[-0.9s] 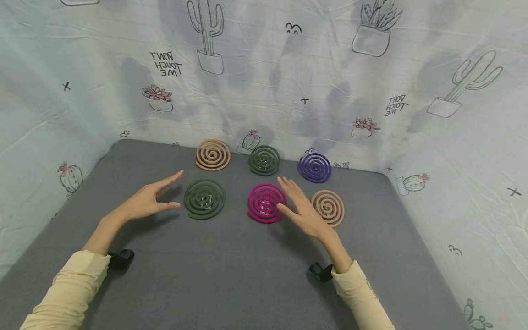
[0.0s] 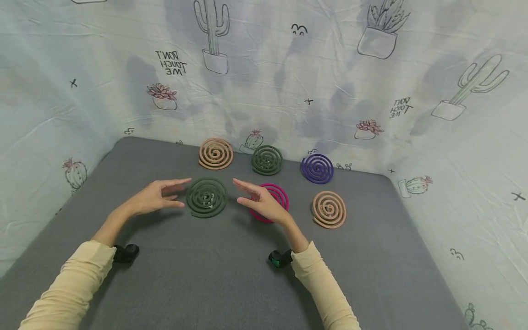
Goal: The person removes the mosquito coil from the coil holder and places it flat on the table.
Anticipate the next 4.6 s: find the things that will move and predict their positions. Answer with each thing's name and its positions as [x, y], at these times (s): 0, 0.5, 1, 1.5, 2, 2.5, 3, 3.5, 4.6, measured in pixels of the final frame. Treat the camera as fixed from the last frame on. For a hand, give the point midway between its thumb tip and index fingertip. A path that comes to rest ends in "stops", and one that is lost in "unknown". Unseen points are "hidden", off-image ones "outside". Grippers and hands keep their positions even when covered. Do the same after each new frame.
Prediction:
right hand: [233, 190] [221, 193] [219, 195] [219, 196] [219, 195] [218, 194] [218, 197] [217, 200] [217, 204]

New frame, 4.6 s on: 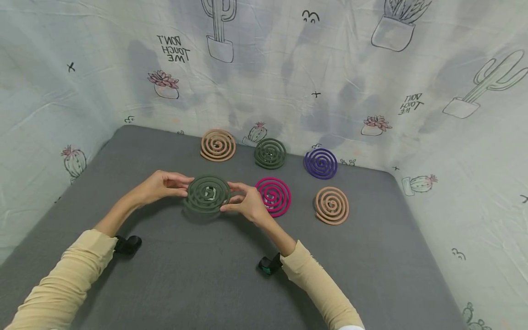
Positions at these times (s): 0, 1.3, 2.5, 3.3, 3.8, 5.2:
dark green mosquito coil: [208, 193] [209, 199] [207, 208] [205, 216] [205, 217] [204, 220]
left hand: [185, 188] [186, 196] [183, 205] [182, 212] stops
right hand: [220, 197] [221, 203] [219, 213] [217, 219] [217, 222] [216, 224]

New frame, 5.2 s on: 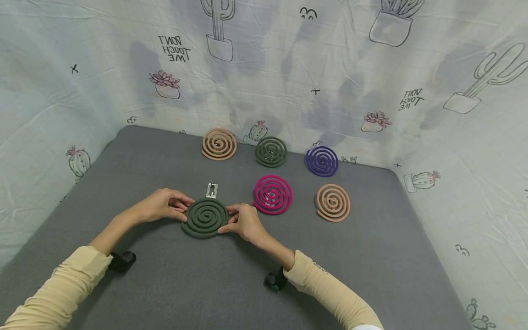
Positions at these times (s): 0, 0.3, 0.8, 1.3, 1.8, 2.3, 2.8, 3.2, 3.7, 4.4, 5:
left hand: [186, 213] [186, 213] [185, 214] [185, 214] [184, 214] [194, 198] [230, 191] [249, 189] [255, 190] stops
right hand: [218, 221] [217, 222] [216, 224] [217, 224] [219, 222] [239, 209] [272, 200] [285, 197] stops

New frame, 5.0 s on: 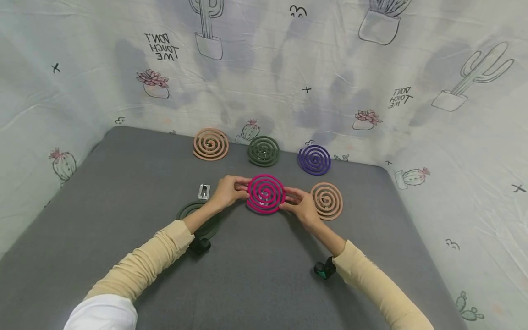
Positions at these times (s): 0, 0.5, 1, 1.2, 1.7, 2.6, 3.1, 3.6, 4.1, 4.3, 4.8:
bright pink mosquito coil: [266, 193] [267, 194] [267, 195] [267, 196] [268, 199] [267, 207] [267, 212] [266, 217] [266, 222] [266, 224] [265, 227]
left hand: [247, 188] [249, 189] [248, 191] [249, 193] [249, 197] [247, 206] [247, 211] [245, 216] [244, 221] stops
right hand: [279, 199] [282, 199] [282, 198] [281, 199] [283, 203] [282, 210] [282, 215] [282, 220] [281, 225] [281, 227] [280, 231]

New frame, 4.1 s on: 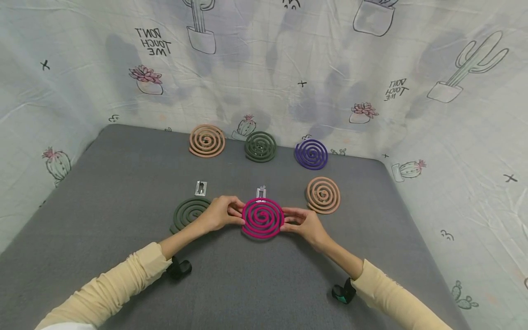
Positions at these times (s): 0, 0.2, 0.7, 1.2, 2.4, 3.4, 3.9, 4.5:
left hand: [241, 217] [242, 218] [242, 218] [243, 220] [242, 220] [242, 219] [256, 206] [287, 193]
right hand: [278, 221] [278, 222] [277, 227] [278, 229] [275, 230] [277, 229] [287, 222] [341, 206]

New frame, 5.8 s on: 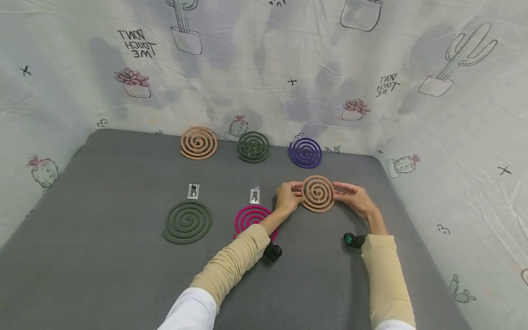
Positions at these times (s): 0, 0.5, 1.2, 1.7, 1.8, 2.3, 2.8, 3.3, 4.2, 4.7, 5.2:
tan mosquito coil: [318, 193] [317, 192] [319, 192] [321, 196] [321, 197] [323, 204] [326, 211] [330, 217] [326, 223] stops
left hand: [301, 192] [302, 191] [302, 191] [304, 192] [305, 194] [306, 202] [310, 209] [312, 215] [310, 220] stops
right hand: [332, 191] [331, 192] [334, 192] [336, 198] [336, 199] [340, 206] [342, 214] [346, 221] [341, 227] stops

